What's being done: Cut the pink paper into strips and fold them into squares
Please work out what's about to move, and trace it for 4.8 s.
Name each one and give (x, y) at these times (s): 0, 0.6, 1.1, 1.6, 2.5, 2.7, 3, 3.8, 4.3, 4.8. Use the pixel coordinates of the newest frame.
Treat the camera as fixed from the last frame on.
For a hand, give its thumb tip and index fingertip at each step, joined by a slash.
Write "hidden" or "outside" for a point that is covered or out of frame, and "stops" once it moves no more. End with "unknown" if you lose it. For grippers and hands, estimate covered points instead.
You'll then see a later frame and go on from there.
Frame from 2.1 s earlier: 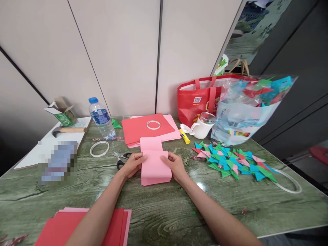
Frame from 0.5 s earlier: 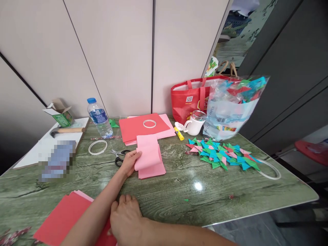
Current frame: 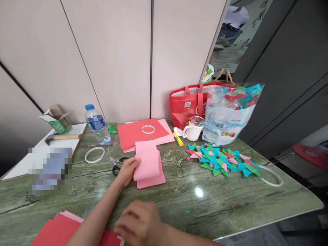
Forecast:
pink paper strip folded into a square: (147, 165) (153, 168) (151, 169) (151, 171) (150, 173) stops
right hand: (119, 226)/(119, 219) (160, 158)/(160, 159) (159, 160)/(159, 161) stops

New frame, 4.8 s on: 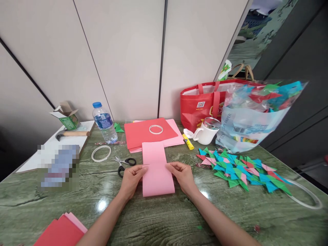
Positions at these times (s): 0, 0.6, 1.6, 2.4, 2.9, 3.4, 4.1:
pink paper strip folded into a square: (157, 180) (158, 182) (159, 170) stops
left hand: (148, 169)/(150, 168) (148, 170)/(150, 171) (148, 169)/(154, 161) (153, 172)/(153, 170) (151, 170)/(152, 163) (149, 169)/(152, 165) (146, 165)/(148, 165)

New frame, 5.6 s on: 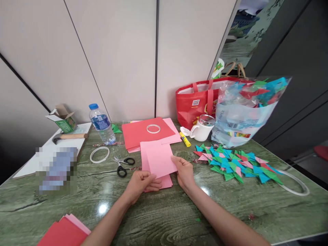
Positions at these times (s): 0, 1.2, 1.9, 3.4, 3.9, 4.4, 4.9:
pink paper strip folded into a square: (161, 161) (158, 172) (151, 171) (158, 193) (175, 158) (176, 148) (177, 149)
pink paper strip folded into a square: (145, 157) (145, 157) (145, 157) (145, 157) (145, 157) (145, 157) (154, 163)
left hand: (158, 175)/(158, 182) (151, 169)/(152, 178) (143, 164)/(145, 169) (153, 174)/(154, 177) (144, 166)/(144, 169) (161, 197)/(160, 176) (159, 191)/(156, 181)
right hand: (172, 157)/(172, 159) (168, 160)/(167, 162) (166, 162)/(167, 160) (160, 170)/(159, 169) (182, 151)/(181, 151) (184, 153)/(186, 144) (164, 166)/(160, 164)

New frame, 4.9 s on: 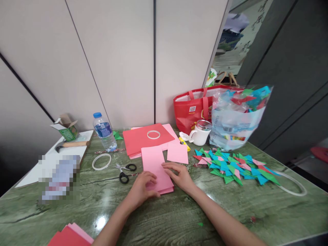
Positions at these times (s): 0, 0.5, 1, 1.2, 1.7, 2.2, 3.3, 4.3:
pink paper strip folded into a square: (156, 168) (154, 161) (152, 172) (154, 172) (157, 173) (157, 174) (159, 175) (161, 181)
left hand: (162, 195)/(158, 186) (141, 166)/(141, 172) (144, 166)/(145, 162) (148, 169)/(151, 165) (153, 175)/(155, 167) (150, 171)/(149, 165) (151, 172)/(151, 166) (154, 174)/(153, 169)
right hand: (166, 170)/(162, 169) (167, 170)/(164, 170) (163, 187)/(162, 188) (163, 178)/(165, 176) (165, 171)/(165, 168) stops

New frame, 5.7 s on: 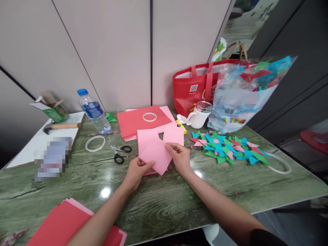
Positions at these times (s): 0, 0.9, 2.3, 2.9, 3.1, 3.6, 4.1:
pink paper strip folded into a square: (156, 155) (157, 154) (159, 155) (160, 154) (160, 154) (156, 164) (156, 168)
left hand: (156, 162)/(153, 156) (158, 165)/(158, 165) (150, 161)/(152, 157) (150, 159)/(152, 157) (149, 158)/(151, 159) (151, 165)/(149, 141) (153, 167)/(158, 155)
right hand: (167, 146)/(165, 145) (167, 145)/(166, 143) (167, 145)/(166, 144) (168, 144)/(167, 143) (168, 144)/(167, 143) (162, 151)/(161, 150) (159, 154)/(159, 150)

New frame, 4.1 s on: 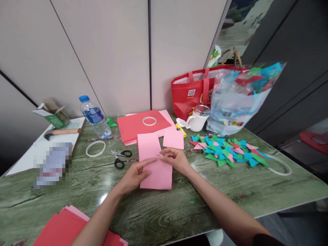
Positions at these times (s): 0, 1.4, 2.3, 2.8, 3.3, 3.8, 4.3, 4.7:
pink paper strip folded into a square: (157, 172) (149, 157) (147, 154) (147, 156) (148, 157) (152, 153) stops
right hand: (160, 158)/(160, 155) (157, 167)/(159, 162) (165, 152)/(162, 157) unknown

